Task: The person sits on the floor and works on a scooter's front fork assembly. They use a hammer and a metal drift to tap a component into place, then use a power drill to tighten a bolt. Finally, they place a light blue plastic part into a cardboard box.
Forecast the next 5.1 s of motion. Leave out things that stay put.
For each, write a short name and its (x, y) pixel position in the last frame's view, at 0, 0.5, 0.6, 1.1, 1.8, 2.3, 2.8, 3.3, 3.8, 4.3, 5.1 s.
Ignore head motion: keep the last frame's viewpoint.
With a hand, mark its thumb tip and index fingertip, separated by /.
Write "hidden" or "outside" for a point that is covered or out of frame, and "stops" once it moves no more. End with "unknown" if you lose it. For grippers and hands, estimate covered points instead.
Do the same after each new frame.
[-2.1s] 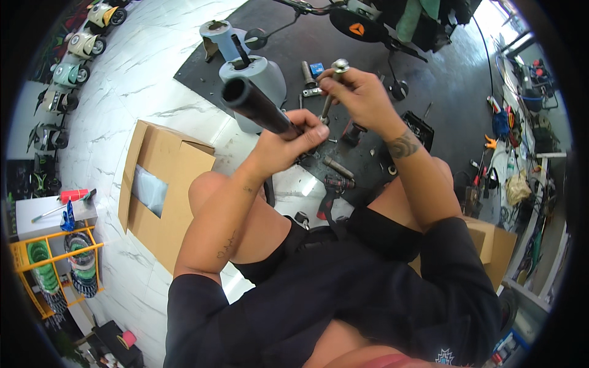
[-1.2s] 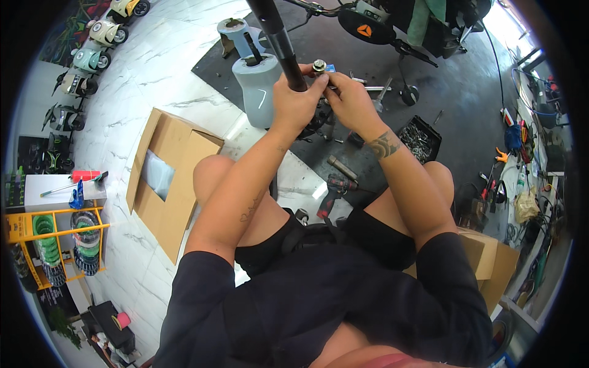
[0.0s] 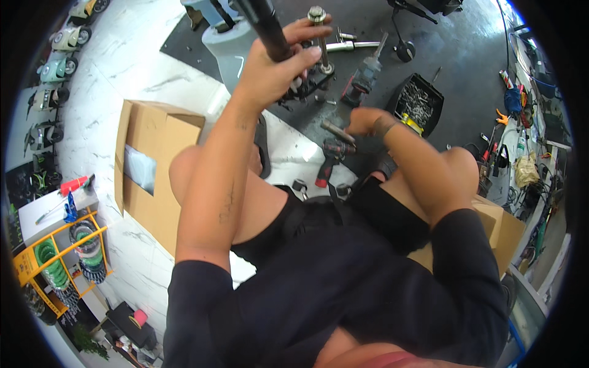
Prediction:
black fork steering stem: (276, 46) (257, 41) (262, 28) (290, 12) (297, 13) (296, 14) (273, 16) (236, 35) (239, 27) (235, 25) (227, 35)
long steel axle bolt: (322, 44) (311, 36) (310, 33) (314, 18) (322, 31) (340, 53) (311, 46) (272, 31) (278, 7) (273, 7) (264, 25)
short grey metal pipe: (338, 132) (333, 124) (334, 118) outside outside (345, 30) outside outside outside hidden outside
silver fork shock absorber leg: hidden hidden hidden hidden hidden hidden (295, 90) (264, 88) (259, 78) (259, 76) (250, 86)
left hand: (320, 55)/(330, 35) (305, 52)/(316, 33) (306, 50)/(317, 32) (312, 44)/(325, 26) (316, 45)/(334, 25) (313, 51)/(334, 32) (302, 26)/(297, 28) unknown
right hand: (348, 130)/(359, 131) (336, 133)/(342, 124) (340, 128)/(346, 118) outside (331, 2)/(365, 2) (362, 42)/(392, 34) outside/(435, 5) (366, 17)/(379, 1) outside unknown

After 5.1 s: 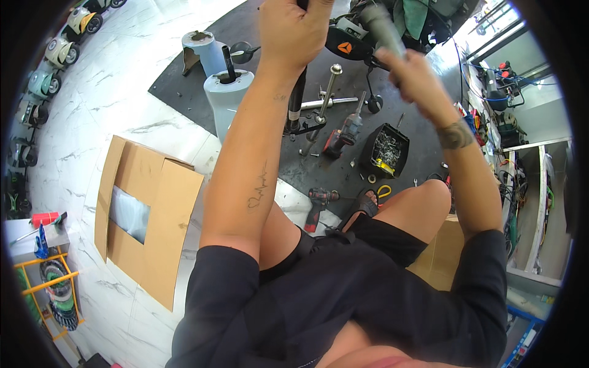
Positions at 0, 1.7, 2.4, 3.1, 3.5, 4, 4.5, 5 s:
black fork steering stem: (297, 94) (303, 106) (300, 96) (276, 103) (275, 98) (287, 81) (246, 65) (238, 67)
long steel axle bolt: (329, 94) (331, 105) (315, 101) (316, 105) (310, 102) (322, 92) (279, 74) (276, 78)
short grey metal pipe: (387, 37) (439, 41) (395, 81) (371, 158) (360, 187) stops
silver fork shock absorber leg: (312, 138) (303, 150) (315, 146) (353, 144) (349, 145) (357, 138) (313, 140) (317, 144)
left hand: outside outside outside/(326, 5) outside/(233, 31) outside/(241, 15) outside/(255, 4) outside outside
right hand: (381, 54)/(391, 71) (397, 59)/(408, 86) (397, 116)/(405, 126) (318, 203)/(317, 200) (482, 216)/(472, 214) (527, 182)/(520, 178) (355, 291)/(352, 299) (325, 281)/(323, 283)

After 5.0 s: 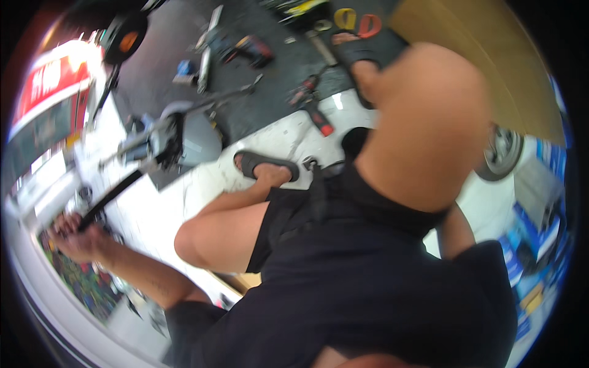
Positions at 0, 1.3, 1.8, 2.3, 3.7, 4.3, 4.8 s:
black fork steering stem: (115, 191) (206, 74) (189, 56) (126, 98) (151, 107) (108, 178) (92, 224)
long steel axle bolt: (131, 147) hidden hidden hidden hidden hidden (92, 197)
silver fork shock absorber leg: (221, 97) (214, 132) (192, 137) (143, 175) (158, 171) (136, 185) (111, 201)
right hand: (406, 157)/(408, 158) (172, 5)/outside (152, 23)/(161, 28) (122, 112)/(124, 115) (138, 103)/(140, 107) (135, 139)/(118, 114) outside

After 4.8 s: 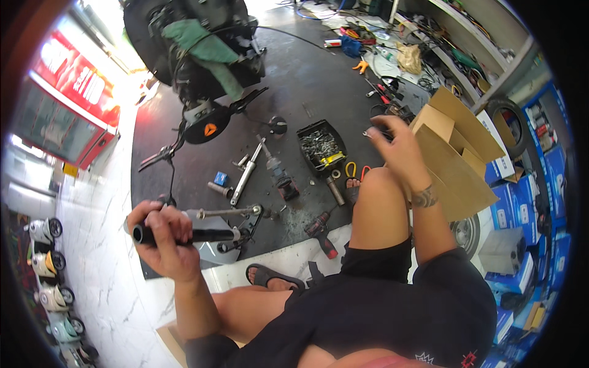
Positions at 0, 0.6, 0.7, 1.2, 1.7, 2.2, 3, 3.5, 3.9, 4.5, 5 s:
black fork steering stem: (201, 236) (208, 224) (208, 220) (215, 204) (267, 230) (216, 196) (193, 205) (195, 206) (196, 227) (189, 234) (192, 235)
long steel axle bolt: (225, 213) (244, 203) (239, 200) (253, 183) (295, 196) (256, 158) (234, 164) (228, 185) (224, 204) (215, 215) (227, 225)
open cardboard box: (456, 152) (446, 151) (446, 154) (450, 164) (513, 188) (457, 246) stops
yellow-handled hammer: hidden hidden hidden hidden (412, 175) (412, 175) (413, 153) (432, 57) (273, 65) (239, 127) (261, 164)
silver fork shock absorber leg: (252, 224) (301, 197) (299, 197) (305, 202) (334, 210) (300, 192) (274, 200) (253, 235) (249, 251) (243, 257) (243, 260)
left hand: (151, 216)/(153, 205) (132, 197)/(141, 193) (128, 187)/(141, 188) (146, 148)/(155, 162) (207, 193)/(211, 201) (158, 150)/(163, 155) (136, 159)/(146, 166) (155, 130)/(165, 149) (136, 150)/(157, 170) (119, 163)/(146, 180) (125, 161)/(152, 174)
right hand: (370, 137)/(373, 125) (394, 157)/(413, 144) (390, 168)/(410, 147) (421, 170)/(421, 171) (502, 167)/(511, 167) (396, 200)/(407, 195) (410, 157)/(413, 161) (424, 91)/(423, 88) (282, 87)/(291, 85) (243, 135)/(268, 134) (265, 170)/(288, 170)

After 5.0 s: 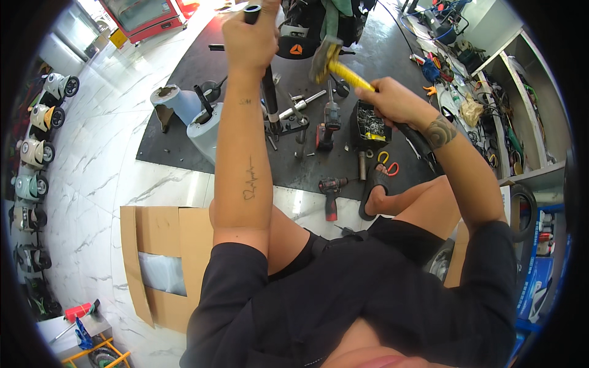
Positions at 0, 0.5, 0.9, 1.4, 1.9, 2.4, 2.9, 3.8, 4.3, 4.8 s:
long steel axle bolt: (310, 103) (315, 91) (313, 92) (311, 107) (309, 98) (316, 98) (311, 81) (292, 86) (290, 86) (306, 96)
yellow-handled hammer: (357, 83) (369, 87) (412, 35) (352, 99) (350, 109) (335, 120) (331, 131) (341, 122) (359, 62) (330, 74)
silver fork shock absorber leg: (300, 144) (296, 141) (300, 138) (297, 136) (288, 139) (287, 133) (286, 131) (294, 136) stops
left hand: outside/(279, 25) outside/(288, 19) outside/(288, 15) (284, 8)/(281, 9) outside/(276, 10) outside/(290, 13) outside/(270, 1) outside/(279, 11) outside/(269, 10) (261, 13)/(258, 14)
right hand: (356, 91)/(367, 105) (377, 99)/(386, 111) (393, 13)/(394, 28) (358, 107)/(368, 118) (360, 119)/(363, 127) (363, 115)/(361, 133) (343, 126)/(351, 149) (350, 106)/(354, 132) (360, 5)/(379, 46) (330, 70)/(355, 87)

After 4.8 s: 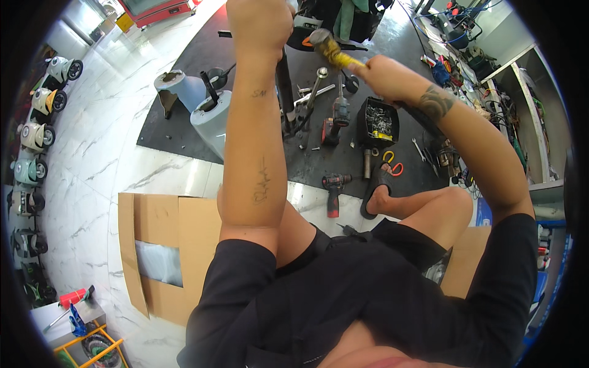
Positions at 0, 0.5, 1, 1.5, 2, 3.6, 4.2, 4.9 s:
black fork steering stem: (284, 83) (293, 82) (284, 69) (290, 69) (305, 54) (344, 86) (321, 75) (295, 100)
long steel axle bolt: (316, 88) (321, 86) (302, 58) (300, 75) (336, 92) (360, 139) stops
yellow-handled hammer: (357, 66) (387, 37) (365, 86) (406, 110) (436, 132) (381, 190) stops
silver fork shock absorber leg: (306, 129) (307, 123) (306, 115) (304, 118) (336, 112) (355, 139) (337, 152) (334, 150)
left hand: outside outside outside outside outside/(277, 7) outside/(301, 12) outside (286, 18)/(285, 43)
right hand: (347, 63)/(371, 83) (409, 31)/(409, 63) (364, 74)/(366, 102) (421, 93)/(411, 117) (414, 130)/(405, 147) (352, 144)/(354, 143) (366, 156)/(365, 162) (352, 143)/(354, 145)

